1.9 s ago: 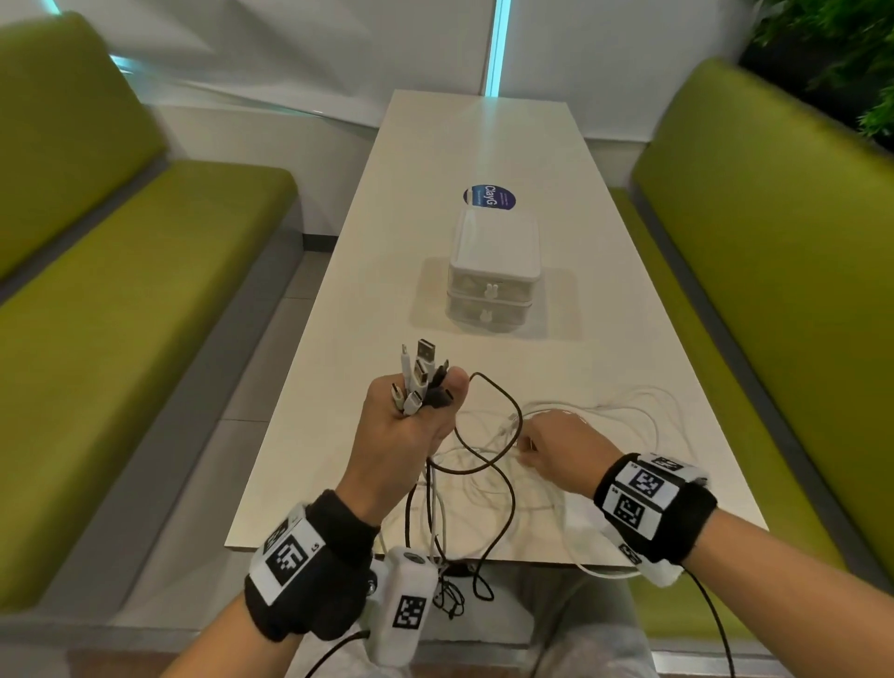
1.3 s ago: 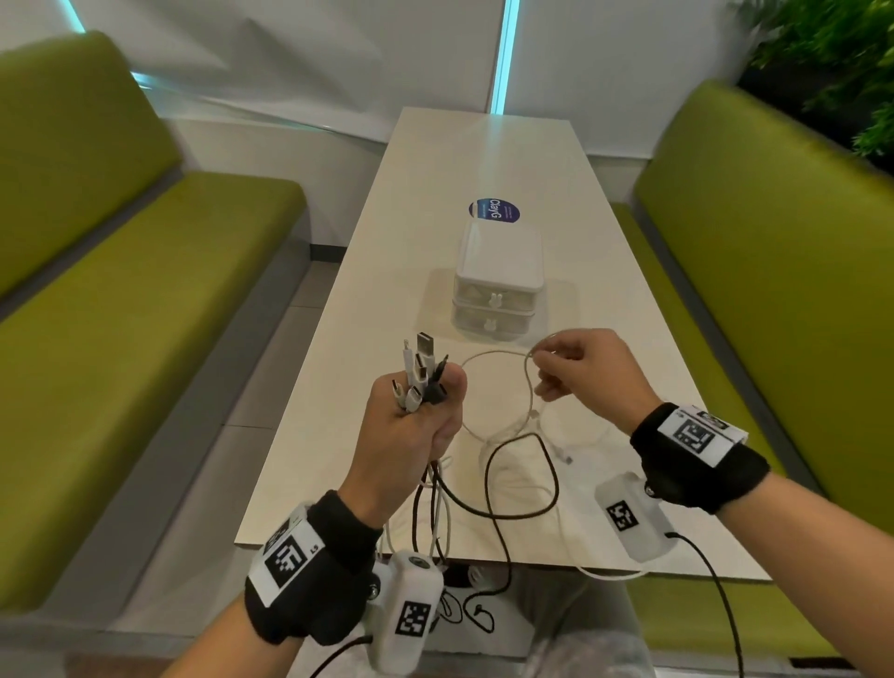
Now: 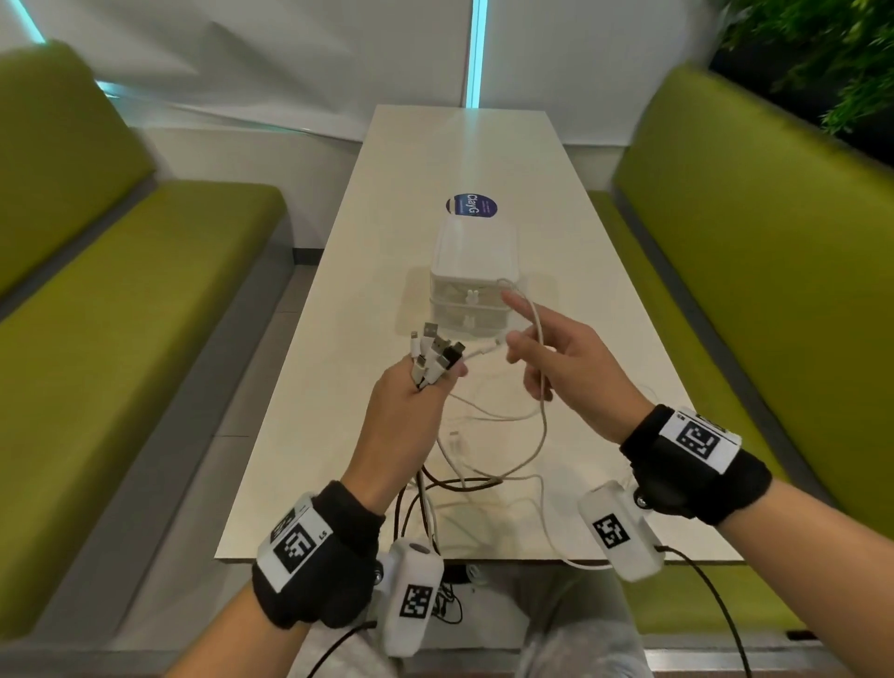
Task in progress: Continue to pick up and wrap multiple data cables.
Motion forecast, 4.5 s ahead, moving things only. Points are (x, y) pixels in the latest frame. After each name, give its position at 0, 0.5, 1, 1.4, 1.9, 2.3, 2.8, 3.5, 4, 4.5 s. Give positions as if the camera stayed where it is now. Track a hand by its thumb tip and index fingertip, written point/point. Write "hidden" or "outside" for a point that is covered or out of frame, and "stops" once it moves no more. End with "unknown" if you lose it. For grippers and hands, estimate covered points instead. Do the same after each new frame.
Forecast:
bundle of black and white data cables: (432, 382) (428, 387) (428, 396) (374, 397) (371, 396) (384, 399) (373, 403) (374, 408) (358, 416) (339, 423)
white data cable: (542, 398) (491, 399) (477, 427) (520, 406) (503, 397) (502, 404) (496, 404) (510, 411) (426, 430) (401, 396)
white data cable: (611, 387) (611, 387) (611, 387) (611, 387) (611, 387) (611, 387) (550, 371) (685, 407) stops
left hand: (457, 355)/(468, 377) (451, 365)/(453, 389) (449, 370)/(453, 408) (396, 352)/(405, 388) (398, 368)/(406, 392) (406, 368)/(412, 395) (405, 366)/(405, 403) (397, 378)/(405, 409) (382, 385)/(393, 416) (370, 384)/(376, 424)
right hand: (509, 335)/(500, 294) (483, 366)/(486, 382) (461, 357)/(449, 384) (462, 468)/(445, 475) (510, 432)/(494, 410) (458, 451)/(466, 455) (557, 297)/(555, 308) (531, 419)/(516, 390) (443, 424)/(429, 420) (411, 394)/(409, 389)

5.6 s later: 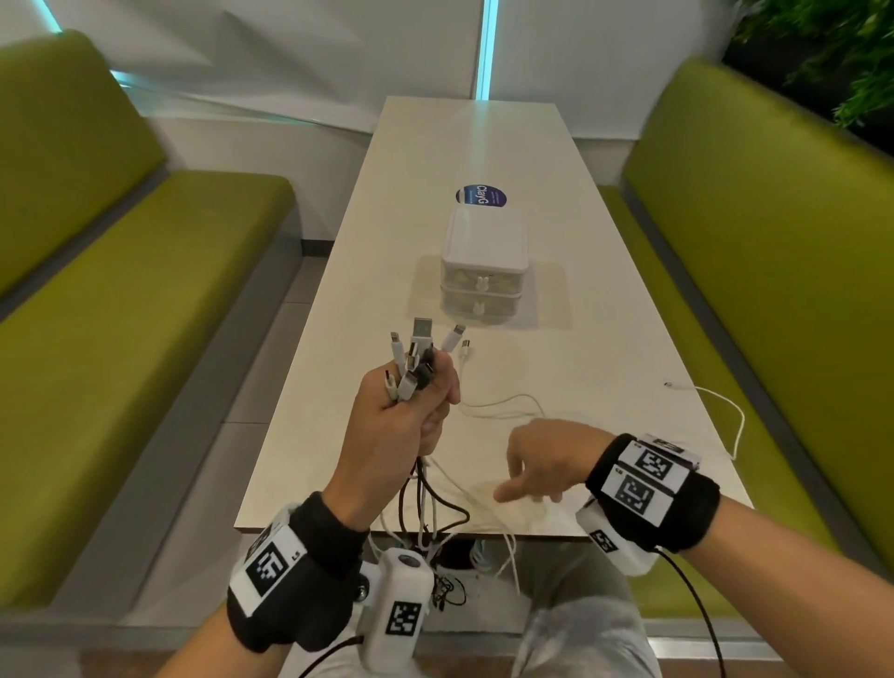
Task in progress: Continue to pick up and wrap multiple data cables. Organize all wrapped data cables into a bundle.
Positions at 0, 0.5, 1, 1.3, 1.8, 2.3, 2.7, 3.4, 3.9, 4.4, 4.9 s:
bundle of black and white data cables: (418, 391) (411, 375) (411, 371) (393, 363) (402, 365) (431, 369) (427, 362) (436, 358) (444, 361) (454, 371) (475, 369)
white data cable: (534, 403) (534, 403) (468, 397) (471, 393) (464, 416) (563, 356) (543, 356) (552, 346) (562, 347) stops
left hand: (448, 353)/(453, 406) (442, 339)/(446, 390) (447, 345)/(427, 396) (411, 323)/(450, 353) (433, 326)/(431, 376) (469, 332)/(455, 368) (470, 344)/(449, 299) (482, 334)/(469, 323) (485, 335)/(491, 338) (493, 350)/(500, 359) (476, 415)/(476, 347)
right hand: (494, 499)/(526, 491) (470, 470)/(475, 483) (468, 408)/(467, 416) (484, 355)/(472, 351) (466, 415)/(451, 413) (410, 420)/(404, 436) (418, 400)/(412, 416) (427, 405)/(423, 414) (422, 408)/(447, 423) (439, 413)/(456, 430) (429, 340)/(432, 332)

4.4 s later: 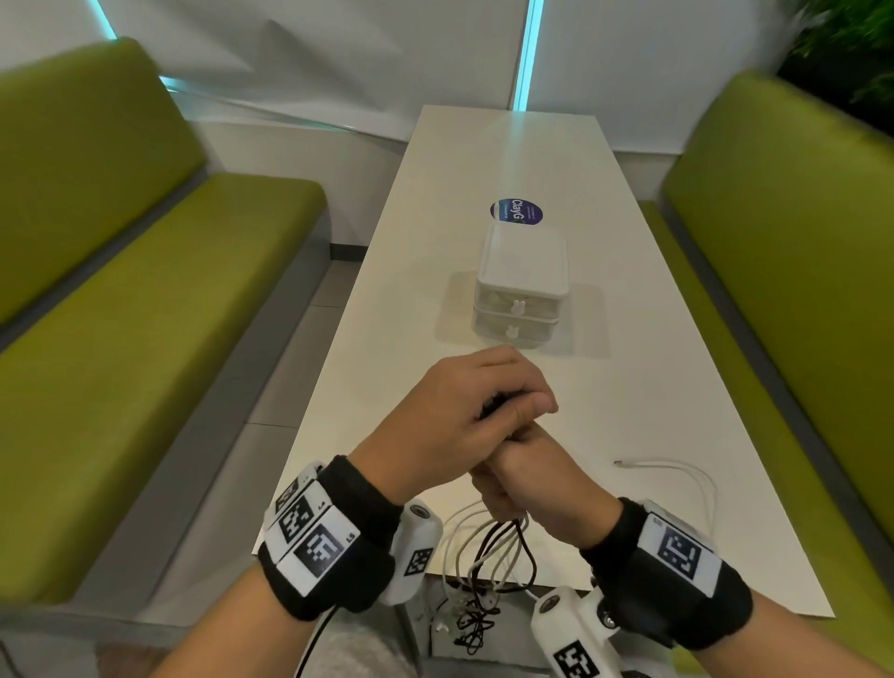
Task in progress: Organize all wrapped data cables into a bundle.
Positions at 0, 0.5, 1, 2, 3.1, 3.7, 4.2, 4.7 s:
bundle of black and white data cables: (496, 417) (520, 418) (535, 406) (329, 346) outside outside outside outside
white data cable: (687, 468) (690, 470) (528, 617) hidden hidden hidden hidden hidden
left hand: (542, 397)/(547, 406) (522, 475)/(517, 385) (557, 431)/(547, 459) (366, 335)/(340, 373) outside outside outside outside
right hand: (476, 459)/(496, 483) (474, 387)/(474, 373) (485, 392)/(480, 363) (296, 369)/(308, 360) unknown

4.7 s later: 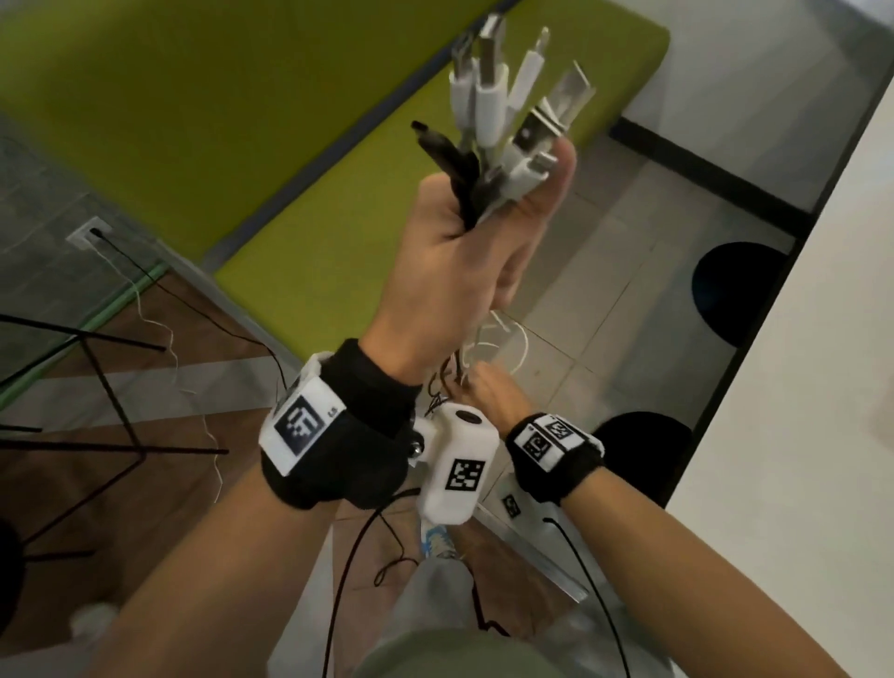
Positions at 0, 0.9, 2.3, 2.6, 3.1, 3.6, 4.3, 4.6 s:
bundle of black and white data cables: (482, 210) (409, 122) (454, 156) (458, 178) (502, 187) (452, 126) (429, 112) (442, 138)
left hand: (577, 156)/(517, 265) (502, 39)/(450, 163) (558, 34)/(465, 180) (534, 61)/(468, 193) (555, 106)/(503, 203) (567, 49)/(453, 177) outside/(423, 131) outside/(451, 164)
right hand: (440, 380)/(446, 393) (525, 410)/(508, 384) (466, 390)/(464, 389) (459, 435)/(468, 352) (499, 434)/(495, 356) (450, 337)/(429, 314) (493, 353)/(502, 351) (485, 357)/(518, 361)

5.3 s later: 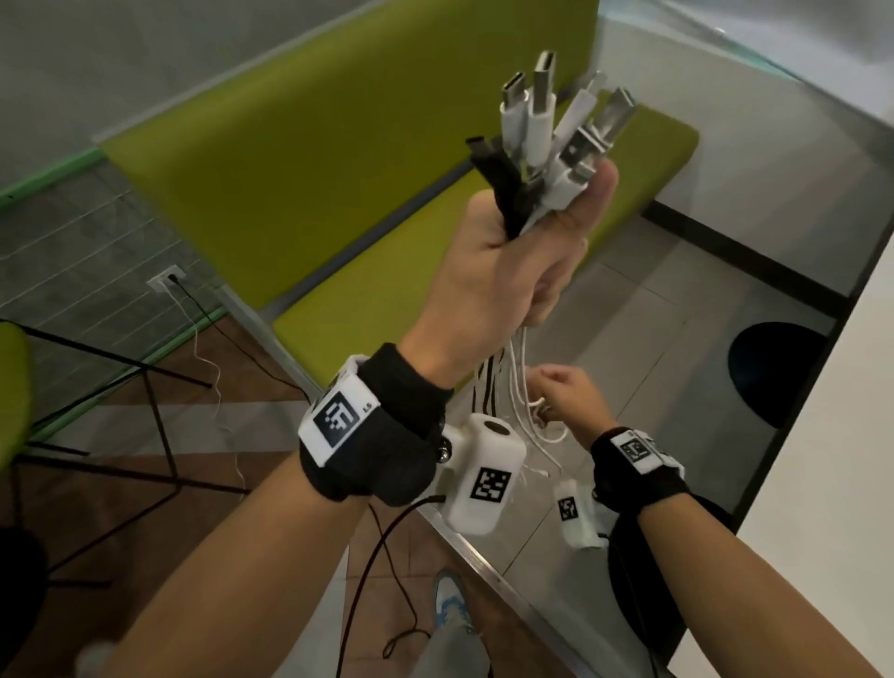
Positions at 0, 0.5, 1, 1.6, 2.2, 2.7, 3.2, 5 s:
bundle of black and white data cables: (524, 226) (479, 215) (464, 201) (452, 198) (455, 212) (427, 212) (424, 222) (355, 269)
left hand: (621, 178)/(541, 260) (591, 143)/(516, 254) (565, 123)/(491, 241) (534, 100)/(462, 223) (533, 118)/(460, 236) (518, 120)/(440, 230) (507, 146)/(443, 241) unknown
right hand: (520, 374)/(525, 398) (476, 427)/(473, 453) (526, 464)/(528, 453) (579, 499)/(582, 514) (604, 424)/(597, 438) (648, 452)/(652, 462) (634, 430)/(627, 439) (445, 480)/(437, 484)

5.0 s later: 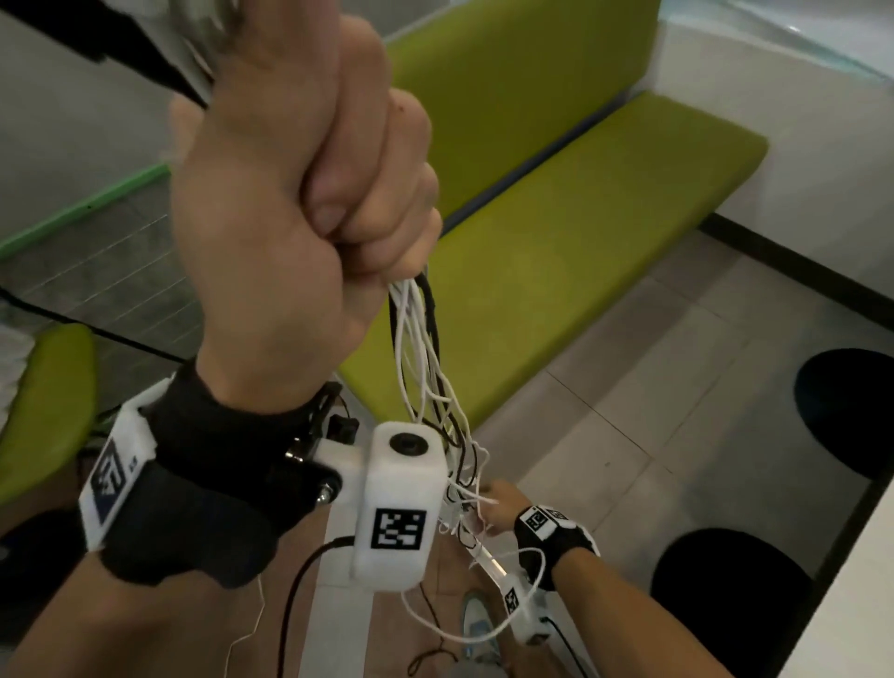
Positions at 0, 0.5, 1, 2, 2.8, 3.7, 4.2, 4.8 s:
bundle of black and white data cables: (398, 287) (395, 294) (341, 264) (441, 296) (418, 239) (430, 268) (421, 239) (501, 308)
right hand: (481, 509)/(473, 514) (549, 472)/(553, 492) (648, 502)/(649, 507) (586, 375)/(569, 358) (531, 553)/(525, 522) (636, 478)/(630, 461) (598, 530)/(594, 516) (591, 385)/(558, 402)

